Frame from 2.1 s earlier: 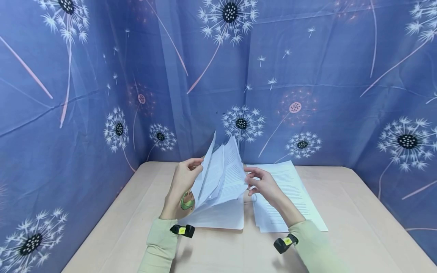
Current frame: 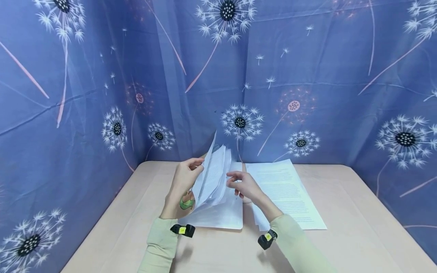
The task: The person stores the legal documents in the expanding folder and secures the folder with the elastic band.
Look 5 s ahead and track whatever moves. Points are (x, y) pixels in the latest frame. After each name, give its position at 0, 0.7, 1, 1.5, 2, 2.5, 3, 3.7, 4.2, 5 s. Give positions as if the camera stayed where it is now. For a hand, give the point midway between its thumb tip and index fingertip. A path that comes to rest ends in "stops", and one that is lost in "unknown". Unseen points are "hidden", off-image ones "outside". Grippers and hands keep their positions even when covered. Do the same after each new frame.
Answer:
right hand: (229, 180) (234, 178) (242, 177) (258, 178) (272, 180) (285, 182) (298, 183) (304, 189) (308, 191) (308, 197)

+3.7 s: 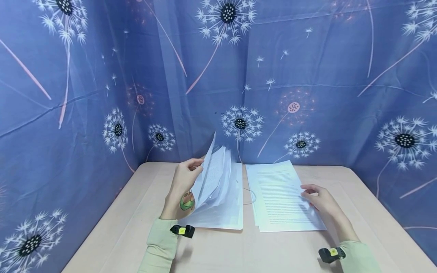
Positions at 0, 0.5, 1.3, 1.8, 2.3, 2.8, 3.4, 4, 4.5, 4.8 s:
bunch of printed documents: (284, 196) (285, 196) (285, 195) (286, 193) (287, 191) (289, 185) (292, 180) (293, 178) (292, 172) (290, 166)
right hand: (304, 190) (308, 192) (308, 198) (310, 197) (312, 193) (317, 186) (321, 182) (322, 179) (322, 176) (321, 172)

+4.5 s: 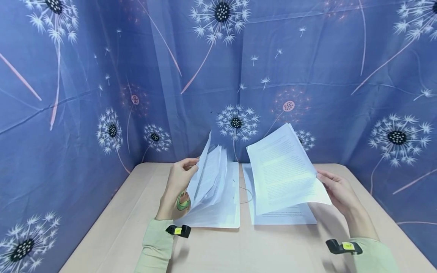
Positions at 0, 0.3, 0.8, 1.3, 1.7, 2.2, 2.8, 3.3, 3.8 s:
bunch of printed documents: (283, 171) (282, 165) (272, 162) (263, 165) (256, 168) (249, 172) (243, 175) (238, 176) (232, 179)
right hand: (317, 174) (316, 170) (306, 167) (294, 170) (287, 172) (277, 175) (271, 176) (260, 176) (248, 179)

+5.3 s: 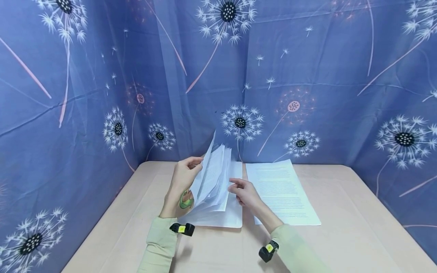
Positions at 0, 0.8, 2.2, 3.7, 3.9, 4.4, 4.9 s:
right hand: (231, 184) (238, 183) (279, 185) (301, 195) stops

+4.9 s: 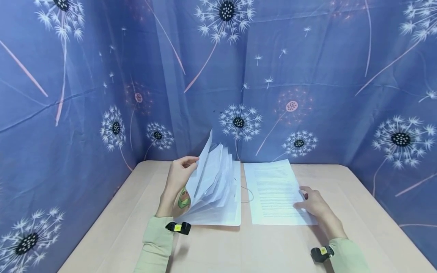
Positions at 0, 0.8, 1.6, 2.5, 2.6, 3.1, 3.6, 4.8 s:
bunch of printed documents: (278, 193) (278, 191) (281, 184) (283, 170) (283, 169) (281, 165) (280, 164) (270, 165)
right hand: (302, 196) (301, 199) (303, 188) (310, 178) (309, 177) (307, 174) (305, 172) (295, 172)

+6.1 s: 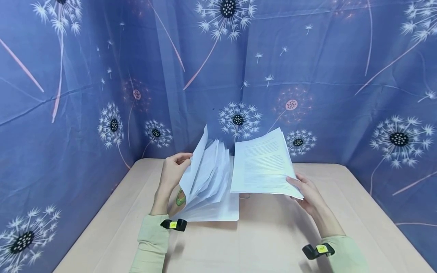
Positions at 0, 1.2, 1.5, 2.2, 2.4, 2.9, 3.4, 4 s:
bunch of printed documents: (264, 166) (262, 168) (260, 172) (259, 175) (257, 173) (254, 170) (249, 172) (247, 171)
right hand: (289, 175) (287, 176) (284, 177) (282, 179) (281, 178) (277, 178) (270, 180) (267, 180)

